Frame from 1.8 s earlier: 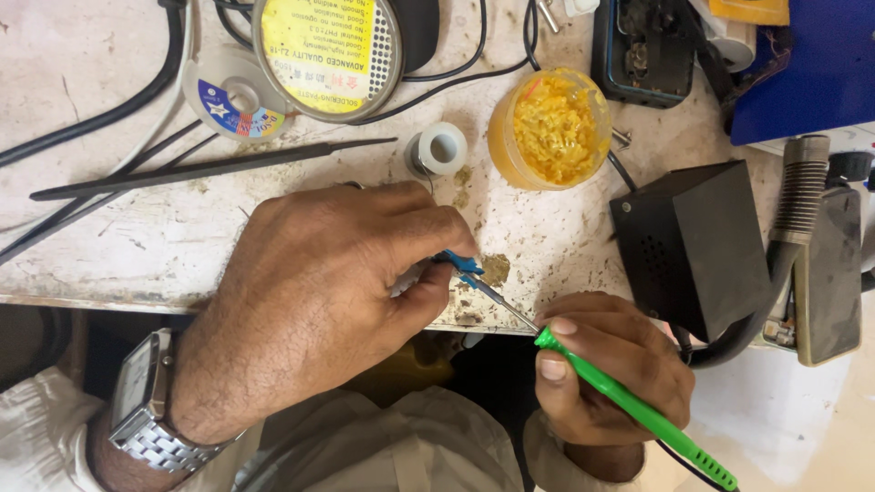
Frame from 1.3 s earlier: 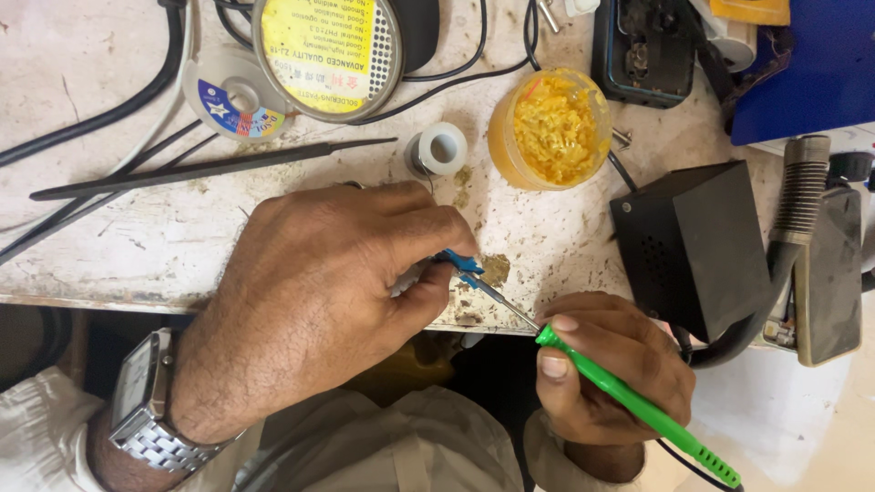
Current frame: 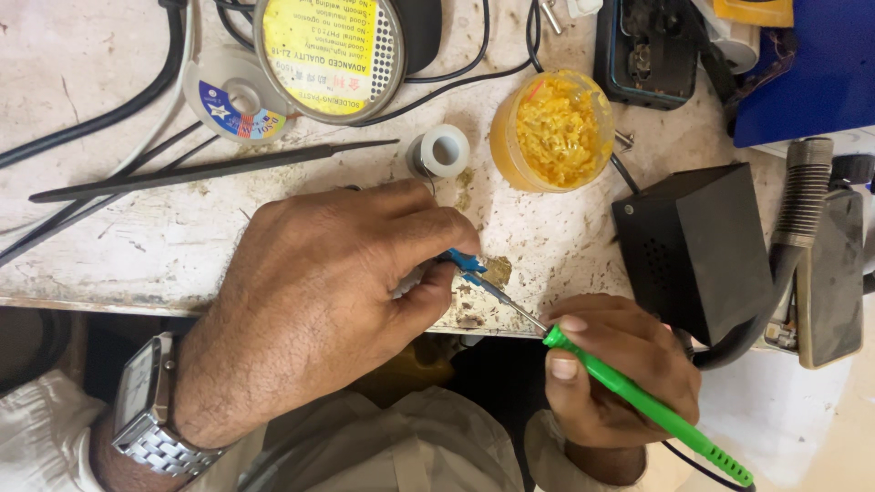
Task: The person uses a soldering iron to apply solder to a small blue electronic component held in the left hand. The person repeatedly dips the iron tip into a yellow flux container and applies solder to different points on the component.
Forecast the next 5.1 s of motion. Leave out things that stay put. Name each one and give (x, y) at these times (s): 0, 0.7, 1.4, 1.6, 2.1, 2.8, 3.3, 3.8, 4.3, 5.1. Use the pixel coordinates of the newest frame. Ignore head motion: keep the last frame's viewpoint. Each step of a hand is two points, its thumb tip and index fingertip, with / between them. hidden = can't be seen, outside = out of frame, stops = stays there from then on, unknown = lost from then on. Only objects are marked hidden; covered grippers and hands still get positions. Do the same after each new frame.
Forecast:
green soldering iron: (611, 380) (609, 377) (611, 372) (611, 372) (610, 373) (633, 381) (607, 382) (605, 383) stops
right hand: (560, 341)/(583, 320) (554, 339)/(577, 317) (559, 335)/(581, 315) (556, 337)/(581, 315) (556, 337)/(578, 317) (580, 346)/(602, 327) (550, 343)/(576, 323) stops

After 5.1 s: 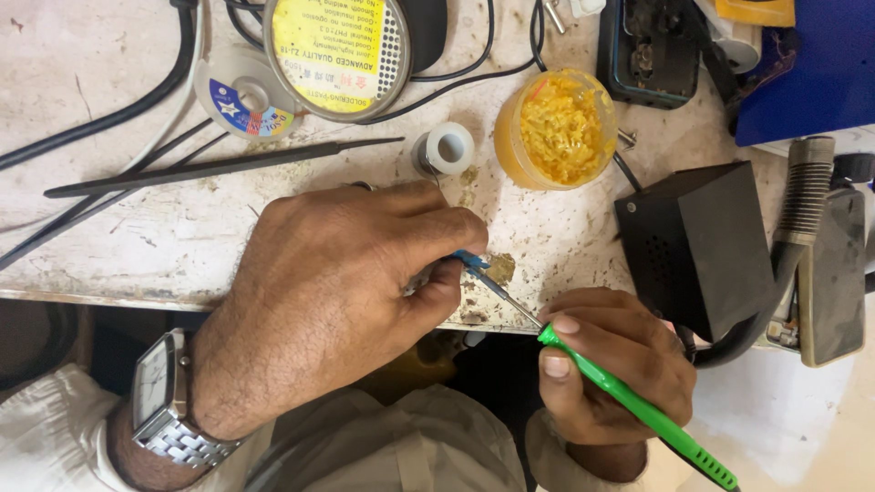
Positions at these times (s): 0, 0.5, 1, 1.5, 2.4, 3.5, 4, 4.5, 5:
green soldering iron: (603, 380) (601, 379) (698, 343) (678, 195) (630, 339) (596, 359) stops
small blue circuit board: (468, 260) (468, 259) (460, 253) stops
right hand: (551, 343)/(574, 322) (549, 342)/(575, 323) (663, 315)/(683, 291) (616, 162)/(631, 153) (591, 327)/(601, 309) (545, 326)/(560, 307) stops

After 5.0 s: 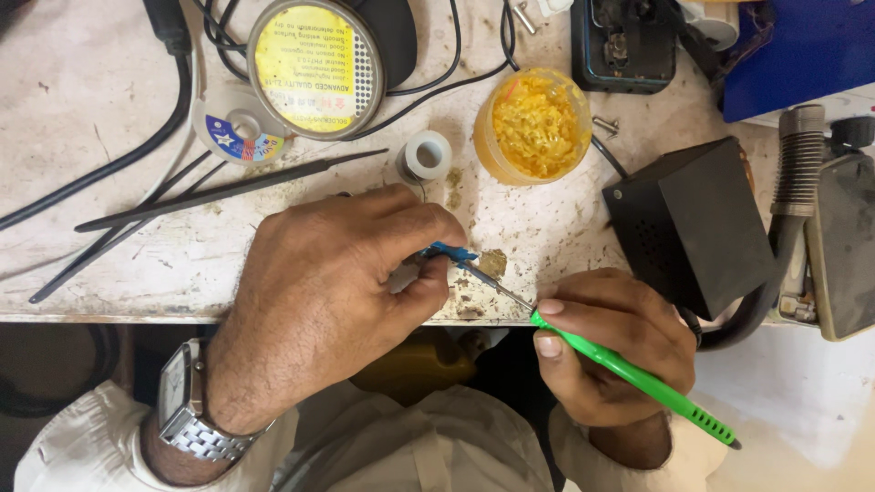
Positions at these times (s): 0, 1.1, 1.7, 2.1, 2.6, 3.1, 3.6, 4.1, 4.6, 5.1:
green soldering iron: (593, 351) (596, 347) (598, 348) (637, 357) (627, 296) (569, 272) (550, 275) (539, 286) (538, 283) (615, 318)
small blue circuit board: (448, 251) (450, 251) (451, 251) (443, 250) (450, 240) (464, 279) (456, 276) (448, 282) (445, 282) (437, 280)
left hand: (443, 272)/(451, 246) (443, 269)/(453, 245) (447, 271)/(452, 245) (447, 266)/(451, 240) (438, 265)/(446, 222) (453, 311)/(461, 266) (447, 307)/(452, 262) (444, 309)/(448, 270) (437, 307)/(441, 269) (433, 301)/(436, 271)
right hand: (544, 323)/(554, 303) (541, 318)/(553, 298) (543, 318)/(555, 295) (587, 330)/(610, 306) (570, 285)/(604, 276) (491, 288)/(551, 257) (479, 293)/(529, 272) (473, 297)/(518, 285) (476, 296)/(517, 276) (622, 355)/(638, 297)

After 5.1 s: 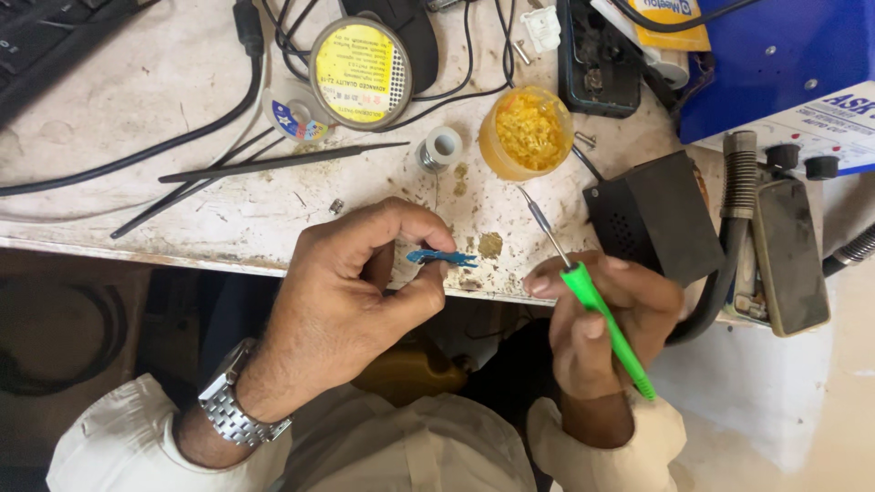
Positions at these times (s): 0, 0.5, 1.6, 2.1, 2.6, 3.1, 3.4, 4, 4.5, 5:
green soldering iron: (588, 292) (591, 318) (574, 318) (571, 320) (606, 319) (616, 306) (642, 307) (670, 305) (680, 276) (688, 257)
small blue circuit board: (442, 257) (437, 250) (434, 249) (433, 249) (432, 252) (425, 240) (438, 243) (496, 281) stops
left hand: (437, 276)/(442, 248) (436, 269)/(442, 239) (431, 264)/(438, 236) (432, 266)/(437, 237) (430, 272)/(435, 244) (420, 254)/(432, 229) (433, 241)/(454, 225) (456, 242)/(485, 221) (337, 367)/(331, 364) (291, 450)/(249, 442)
right hand: (593, 322)/(607, 276) (551, 305)/(566, 287) (527, 296)/(538, 281) (525, 299)/(536, 284) (567, 304)/(579, 284) (587, 296)/(604, 280) (629, 306)/(642, 281) (680, 317)/(689, 296) (691, 305)/(652, 281) (673, 264)/(703, 241)

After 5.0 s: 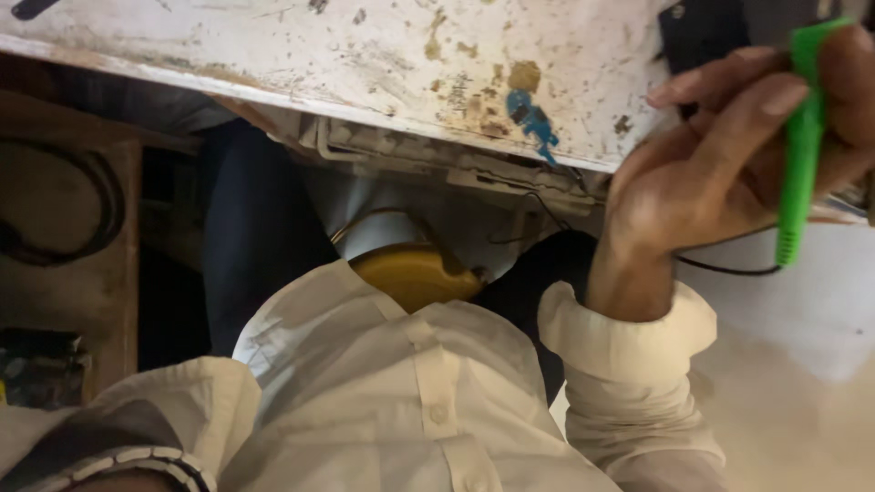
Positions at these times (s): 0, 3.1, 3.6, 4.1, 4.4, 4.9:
green soldering iron: (808, 89) hidden hidden hidden (765, 32) (681, 64)
left hand: (270, 290)/(210, 270) (379, 240)/(383, 235) (374, 228)/(377, 214) (389, 334)/(389, 312) (416, 317)/(405, 293) (429, 174)/(422, 151)

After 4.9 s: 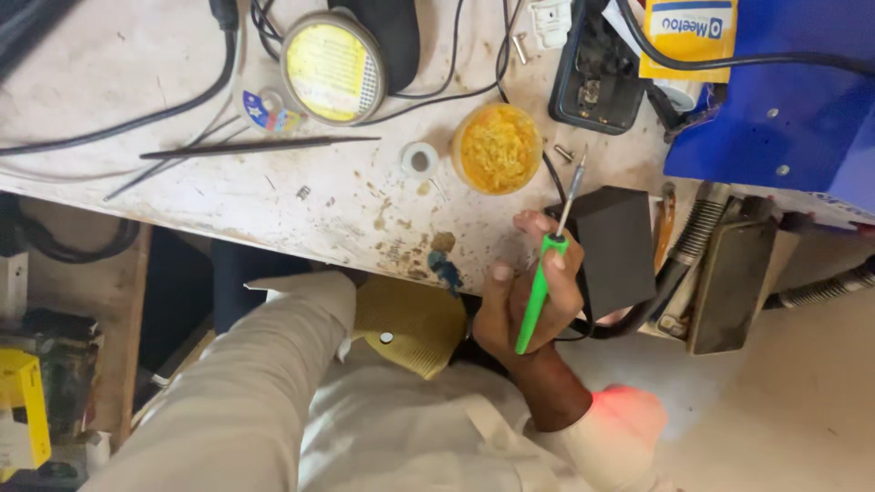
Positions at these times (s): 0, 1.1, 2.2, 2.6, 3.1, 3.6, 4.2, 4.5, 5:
green soldering iron: (552, 254) (593, 267) (508, 280) (498, 272) (523, 270) (534, 266) (520, 268) (510, 265) (505, 265)
small blue circuit board: (446, 271) (455, 286) (430, 236) (430, 236) (434, 235) (431, 236) (447, 242) stops
tiny metal connector: hidden hidden (430, 253) (441, 262) (453, 261) (470, 252) (456, 258) (447, 256) (447, 252)
left hand: (403, 222)/(401, 199) (427, 277)/(460, 268) (416, 257)/(403, 235) (425, 263)/(417, 241) (413, 251)/(426, 231) (417, 239)/(424, 220) (428, 244)/(431, 229) (431, 246)/(437, 232) (436, 246)/(439, 233)
right hand: (504, 258)/(556, 252) (543, 276)/(595, 275) (454, 267)/(477, 295) (447, 262)/(469, 282) (461, 259)/(497, 274) (475, 251)/(509, 272) (468, 254)/(490, 280) (461, 251)/(479, 278) (458, 250)/(474, 280)

